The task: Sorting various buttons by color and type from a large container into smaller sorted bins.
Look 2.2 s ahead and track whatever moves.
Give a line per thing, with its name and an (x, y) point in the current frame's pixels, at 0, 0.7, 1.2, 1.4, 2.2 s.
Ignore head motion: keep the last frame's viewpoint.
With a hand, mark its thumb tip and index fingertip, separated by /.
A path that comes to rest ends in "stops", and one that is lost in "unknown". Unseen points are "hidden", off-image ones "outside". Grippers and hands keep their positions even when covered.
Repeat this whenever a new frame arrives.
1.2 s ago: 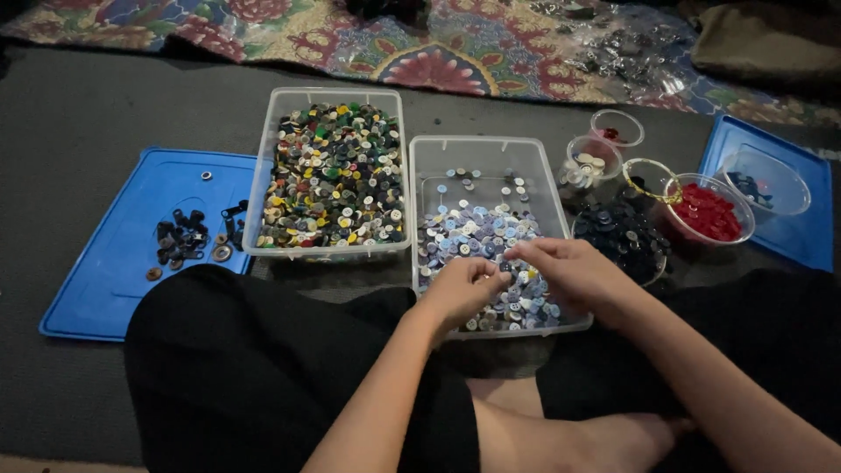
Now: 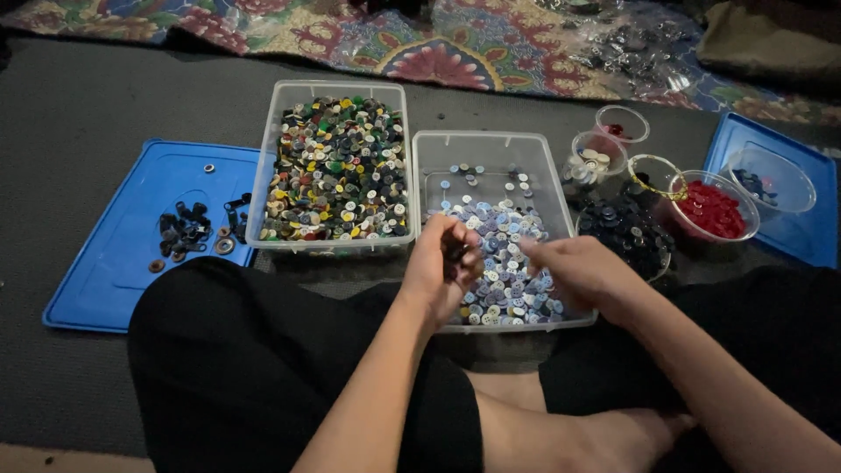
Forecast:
left hand: (457, 217)/(455, 235) (469, 297)/(470, 294) (462, 302)/(471, 295) (461, 296)/(471, 293) (464, 296)/(470, 302)
right hand: (529, 250)/(534, 282) (521, 290)/(523, 287) (528, 291)/(520, 285) (528, 304)/(521, 297) (523, 281)/(529, 294)

